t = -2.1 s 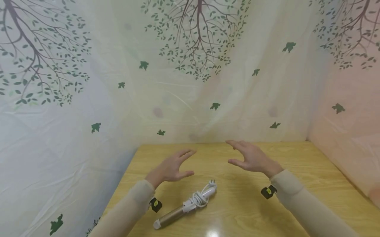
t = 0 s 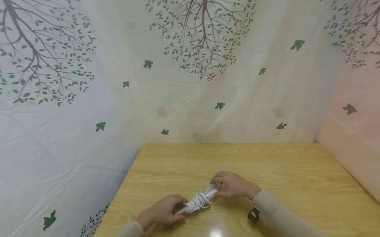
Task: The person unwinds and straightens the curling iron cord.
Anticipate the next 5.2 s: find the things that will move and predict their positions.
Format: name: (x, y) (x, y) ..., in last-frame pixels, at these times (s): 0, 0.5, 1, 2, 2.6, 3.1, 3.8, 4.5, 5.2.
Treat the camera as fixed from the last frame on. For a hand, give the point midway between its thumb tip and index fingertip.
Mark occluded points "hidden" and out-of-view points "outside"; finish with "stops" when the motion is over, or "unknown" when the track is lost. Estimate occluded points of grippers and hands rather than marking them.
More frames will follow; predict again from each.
white curling iron with cord: (192, 207) (192, 206) (193, 205) (204, 178) (207, 168) (207, 162) (209, 157) (210, 154) (211, 157)
left hand: (187, 210) (185, 213) (185, 211) (195, 182) (200, 171) (201, 166) (202, 161) (203, 156) (204, 159)
right hand: (213, 190) (214, 190) (216, 191) (231, 172) (236, 160) (237, 156) (242, 149) (245, 144) (244, 151)

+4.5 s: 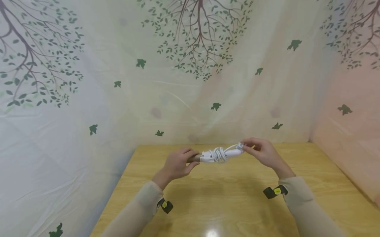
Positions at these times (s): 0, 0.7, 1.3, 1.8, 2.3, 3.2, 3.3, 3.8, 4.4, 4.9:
white curling iron with cord: (207, 157) (208, 160) (207, 162) (207, 162) (206, 163) (207, 165) (207, 165) (210, 166) (209, 164) (205, 159)
left hand: (200, 159) (200, 162) (200, 163) (199, 164) (199, 164) (200, 166) (200, 166) (203, 167) (201, 166) (197, 162)
right hand: (242, 146) (241, 153) (240, 156) (240, 156) (238, 156) (239, 158) (240, 159) (243, 157) (242, 156) (239, 150)

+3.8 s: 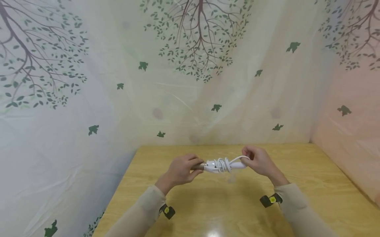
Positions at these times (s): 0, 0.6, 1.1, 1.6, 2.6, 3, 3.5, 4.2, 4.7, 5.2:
white curling iron with cord: (211, 166) (209, 164) (205, 159) (204, 155) (202, 152) (202, 152) (202, 151) (200, 151) (199, 153) (200, 157)
left hand: (204, 167) (202, 166) (198, 162) (197, 159) (195, 156) (195, 156) (195, 155) (193, 156) (192, 157) (194, 160)
right hand: (243, 157) (242, 156) (239, 150) (225, 161) (214, 168) (210, 171) (208, 175) (216, 175) (229, 168) (234, 160)

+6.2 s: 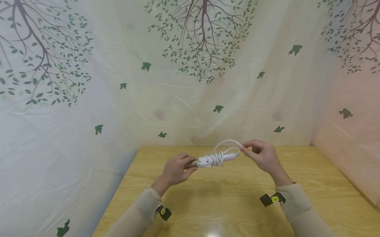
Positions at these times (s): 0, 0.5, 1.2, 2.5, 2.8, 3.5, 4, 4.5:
right hand: (242, 148) (246, 148) (246, 152) (245, 165) (244, 167) (231, 167) (225, 170) (219, 174)

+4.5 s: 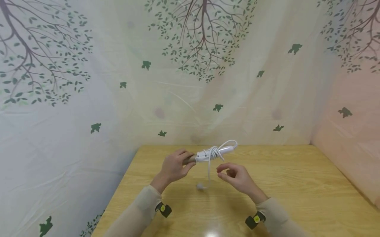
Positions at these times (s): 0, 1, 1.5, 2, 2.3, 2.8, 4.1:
right hand: (219, 173) (209, 178) (212, 178) (220, 175) (226, 170) (233, 156) (244, 147)

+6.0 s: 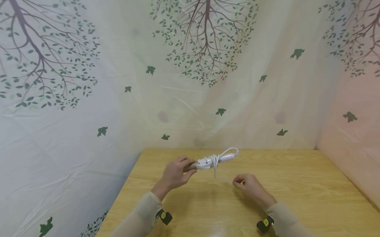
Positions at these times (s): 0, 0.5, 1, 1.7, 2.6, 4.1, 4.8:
right hand: (234, 184) (232, 190) (231, 188) (221, 181) (216, 186) (230, 172) (237, 159)

